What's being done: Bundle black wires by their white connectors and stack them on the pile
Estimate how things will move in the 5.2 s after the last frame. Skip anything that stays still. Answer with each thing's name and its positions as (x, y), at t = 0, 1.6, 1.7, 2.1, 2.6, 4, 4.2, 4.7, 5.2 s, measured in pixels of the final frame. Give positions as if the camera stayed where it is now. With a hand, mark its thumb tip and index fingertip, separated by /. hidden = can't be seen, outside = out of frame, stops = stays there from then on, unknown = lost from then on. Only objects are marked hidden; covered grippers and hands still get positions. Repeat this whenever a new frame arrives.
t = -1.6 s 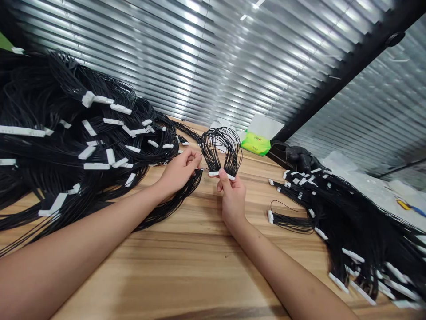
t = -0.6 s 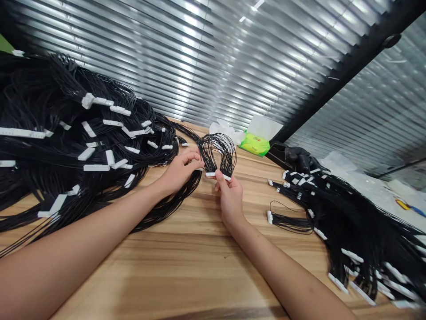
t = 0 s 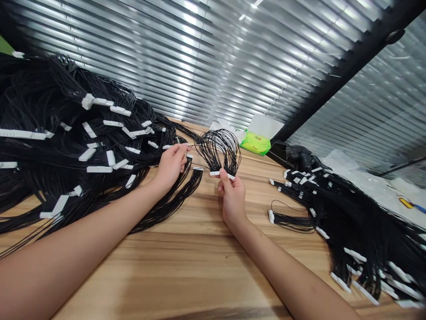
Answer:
black wire bundle with white connectors: (220, 152) (201, 157) (201, 158) (203, 157) (198, 161) (196, 163) (196, 163) (219, 151) (223, 151)
left hand: (188, 143)/(190, 152) (195, 156)/(195, 154) unknown
right hand: (223, 169)/(218, 176) (212, 173)/(210, 183) (210, 175)/(209, 184) (214, 173)/(212, 184) (209, 176)/(208, 185) (209, 184)/(204, 186) (208, 184)/(205, 187) (223, 167)/(220, 177) (227, 166)/(224, 171)

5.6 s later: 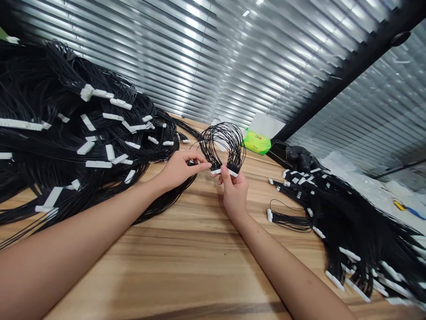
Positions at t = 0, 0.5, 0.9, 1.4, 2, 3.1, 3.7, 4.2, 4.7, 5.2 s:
black wire bundle with white connectors: (222, 148) (221, 149) (223, 151) (221, 149) (225, 146) (204, 154) (201, 157) (196, 165) (198, 164) (195, 160)
left hand: (212, 165)/(208, 167) (211, 165)/(207, 167) (210, 164)/(209, 164) (211, 163)/(209, 165) (196, 144)/(194, 149) (196, 158)/(200, 159) (195, 156)/(200, 156) (203, 157)/(203, 155) stops
right hand: (223, 166)/(220, 166) (221, 167)/(219, 166) (220, 167)/(218, 166) (221, 166)/(219, 167) (228, 164)/(224, 168) (226, 164)/(227, 179) (224, 165)/(226, 183) (220, 169)/(224, 188) (219, 167)/(219, 180) (212, 166)/(208, 178)

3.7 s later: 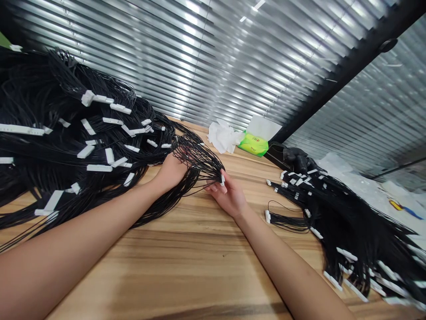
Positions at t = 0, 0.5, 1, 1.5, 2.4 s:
black wire bundle with white connectors: (200, 160) (194, 167) (197, 166) (193, 163) (186, 162)
left hand: (194, 158)/(198, 159) (201, 159)/(202, 157) stops
right hand: (222, 167)/(224, 185) (218, 171)/(222, 190) (217, 169)/(217, 182) (210, 168)/(206, 180) (201, 178)/(197, 183)

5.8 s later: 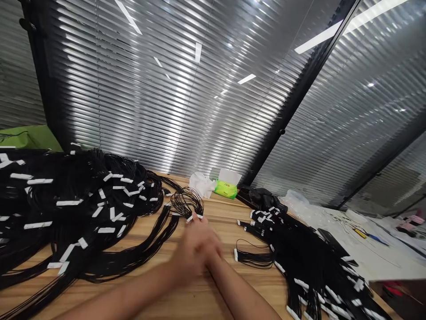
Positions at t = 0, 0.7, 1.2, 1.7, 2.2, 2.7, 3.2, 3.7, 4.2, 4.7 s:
black wire bundle with white connectors: (187, 204) (193, 199) (194, 201) (193, 202) (196, 200) (192, 200) (188, 201) (183, 203) (178, 208) (174, 215)
left hand: (200, 225)/(205, 231) (183, 210)/(182, 211) (185, 213)/(186, 213) (185, 215)/(185, 217) (184, 216)/(176, 223) (176, 206)/(177, 206) (173, 205)/(176, 206) (172, 205)/(175, 207) (178, 207)/(182, 202) (179, 207)/(180, 211)
right hand: (193, 210)/(191, 220) (195, 211)/(194, 216) (197, 212)/(195, 220) (196, 211)/(194, 219) (201, 210)/(198, 217) (196, 212)/(194, 218) (193, 214)/(190, 217) (189, 215)/(187, 221) (185, 218)/(183, 226) (182, 224)/(179, 233)

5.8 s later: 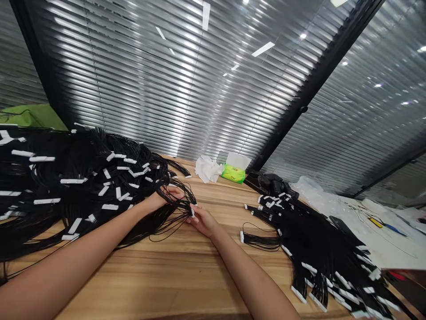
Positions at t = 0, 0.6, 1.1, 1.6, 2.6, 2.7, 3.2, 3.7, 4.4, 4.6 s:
black wire bundle with white connectors: (176, 201) (175, 202) (178, 199) (191, 186) (195, 185) (196, 185) (204, 183) (203, 184) (187, 191) (186, 191)
left hand: (184, 195)/(183, 198) (187, 201)/(187, 202) (187, 195)/(187, 199) (184, 191)/(188, 189) (186, 197)/(187, 197) (187, 197)/(187, 197) (181, 189)/(182, 190) (185, 191)/(182, 193) (180, 188)/(184, 185) (183, 190)/(187, 184)
right hand: (191, 203)/(195, 215) (188, 207)/(189, 218) (188, 203)/(189, 215) (198, 194)/(196, 206) (199, 196)/(196, 205) (199, 195)/(197, 205) (206, 194)/(203, 201) (204, 195)/(201, 201) (191, 200)/(189, 207) (190, 201)/(188, 208)

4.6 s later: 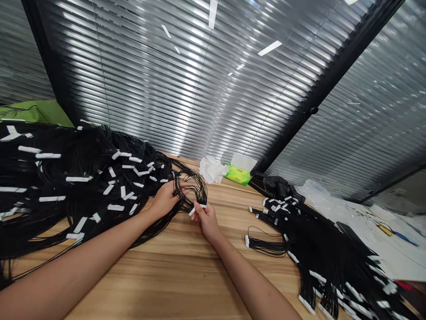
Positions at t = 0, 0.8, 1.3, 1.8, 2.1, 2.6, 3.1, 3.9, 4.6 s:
black wire bundle with white connectors: (190, 191) (186, 195) (181, 198) (188, 193) (208, 185) (203, 186) (199, 188) (200, 185) (192, 186)
left hand: (187, 190)/(191, 184) (191, 192)/(193, 193) (194, 200)/(195, 201) (192, 197)/(198, 194) (191, 195)/(195, 193) (192, 197)/(195, 195) (194, 200)/(193, 201) (182, 187)/(185, 183) (183, 186)/(183, 177)
right hand: (195, 202)/(192, 209) (191, 204)/(191, 216) (188, 208)/(189, 218) (197, 199)/(197, 210) (211, 193)/(210, 203) (205, 195)/(204, 204) (201, 196)/(200, 207) (210, 193)/(212, 205) (206, 197)/(209, 213)

